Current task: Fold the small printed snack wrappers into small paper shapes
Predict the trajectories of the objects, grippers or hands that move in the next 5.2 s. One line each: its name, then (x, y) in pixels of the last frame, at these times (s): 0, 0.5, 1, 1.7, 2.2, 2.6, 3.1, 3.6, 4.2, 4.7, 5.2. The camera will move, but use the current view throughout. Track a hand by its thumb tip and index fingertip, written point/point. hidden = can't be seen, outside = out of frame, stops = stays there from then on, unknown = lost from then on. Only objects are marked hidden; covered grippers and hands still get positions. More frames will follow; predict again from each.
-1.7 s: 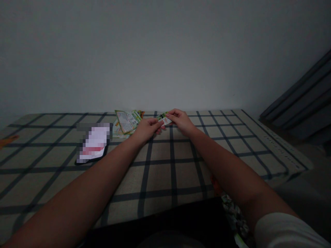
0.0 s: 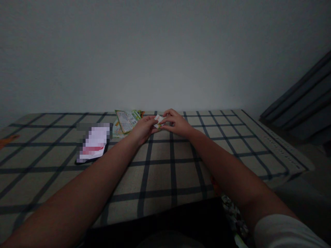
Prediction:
small green and white folded wrapper: (159, 121) (161, 124) (161, 118) (162, 121) (164, 123) (165, 124) (164, 124) (165, 123) (164, 124) (168, 125) (168, 124)
left hand: (161, 121)/(158, 120) (159, 119)/(156, 121) (160, 120)/(161, 114) (161, 122)/(160, 117) (162, 117)/(161, 118) (164, 121)/(160, 120) (164, 120)/(163, 119) (162, 118)/(160, 119) (162, 119)/(160, 119) (165, 121)/(162, 122) (166, 123)/(163, 125)
right hand: (161, 128)/(159, 126) (162, 121)/(162, 124) (163, 120)/(161, 119) (162, 120)/(165, 121) (163, 117)/(164, 121) (162, 119)/(164, 120) (163, 119)/(165, 120) (165, 117)/(165, 116) (165, 118)/(166, 121) (165, 118)/(164, 114) (165, 116)/(164, 112)

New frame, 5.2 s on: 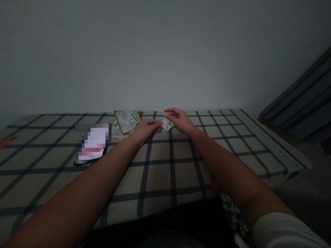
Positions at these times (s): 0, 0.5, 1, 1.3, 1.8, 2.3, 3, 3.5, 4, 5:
small green and white folded wrapper: (167, 124) (162, 115) (164, 115) (163, 117) (161, 117) (160, 117) (161, 117) (161, 118) (162, 116) (159, 116)
left hand: (165, 123)/(163, 125) (160, 116)/(158, 117) (162, 118)/(160, 121) (164, 122)/(162, 125) (162, 119)/(160, 122) (160, 116)/(160, 121) (164, 120)/(160, 124) (163, 119)/(161, 123) (159, 115)/(158, 123) (163, 120)/(159, 123)
right hand: (164, 116)/(163, 112) (160, 121)/(162, 123) (163, 120)/(165, 122) (164, 120)/(166, 122) (161, 118)/(167, 121) (161, 119)/(165, 122) (161, 119)/(165, 122) (162, 119)/(164, 122) (162, 117)/(167, 120) (163, 115)/(165, 118)

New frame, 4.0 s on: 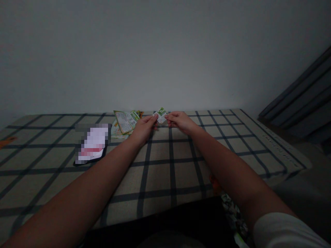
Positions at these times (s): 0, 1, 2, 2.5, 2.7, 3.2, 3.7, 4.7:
left hand: (159, 115)/(158, 123) (162, 120)/(159, 123) (160, 117)/(160, 117) (161, 119)/(159, 118) (162, 120)/(159, 118) (162, 119)/(160, 117) (165, 122)/(162, 118) (166, 123)/(159, 123)
right hand: (162, 117)/(167, 120) (163, 115)/(164, 118) (162, 124)/(160, 119) (162, 127)/(160, 123) (162, 128)/(160, 125) (162, 122)/(162, 124) (162, 120)/(164, 116) (162, 118)/(164, 121)

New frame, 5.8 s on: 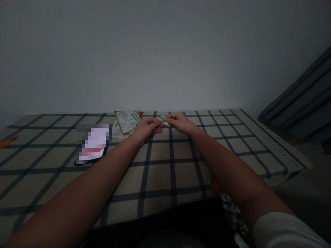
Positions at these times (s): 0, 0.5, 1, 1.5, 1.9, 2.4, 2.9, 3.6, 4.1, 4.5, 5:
left hand: (164, 121)/(161, 124) (162, 121)/(158, 125) (163, 121)/(159, 126) (160, 117)/(159, 122) (156, 112)/(158, 119) (162, 119)/(160, 121) (161, 117)/(161, 121) (162, 117)/(161, 119) (163, 120)/(160, 122) (166, 122)/(161, 127) (162, 120)/(160, 119)

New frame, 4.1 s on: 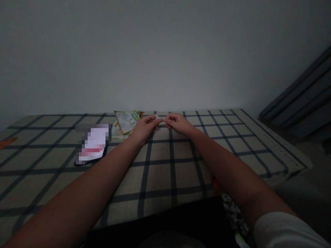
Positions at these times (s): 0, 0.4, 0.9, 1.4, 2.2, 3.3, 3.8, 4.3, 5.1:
right hand: (162, 119)/(166, 123) (163, 120)/(166, 123) (161, 124)/(165, 121) (161, 125)/(160, 118) (164, 122)/(159, 118) (162, 119)/(161, 117) (162, 122)/(165, 128) stops

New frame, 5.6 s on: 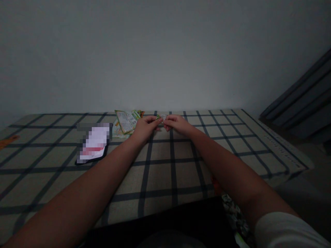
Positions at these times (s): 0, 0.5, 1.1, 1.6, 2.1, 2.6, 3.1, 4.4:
left hand: (166, 119)/(162, 124) (161, 114)/(157, 124) (163, 118)/(161, 125) (158, 114)/(159, 118) (158, 113)/(156, 116) (168, 122)/(166, 123) (167, 120)/(164, 123) (166, 123)/(162, 125)
right hand: (161, 121)/(165, 126) (158, 125)/(163, 127) (161, 121)/(161, 120) (162, 117)/(165, 117) (169, 107)/(172, 109) (165, 115)/(167, 115) (164, 113)/(168, 114) (161, 116)/(165, 118)

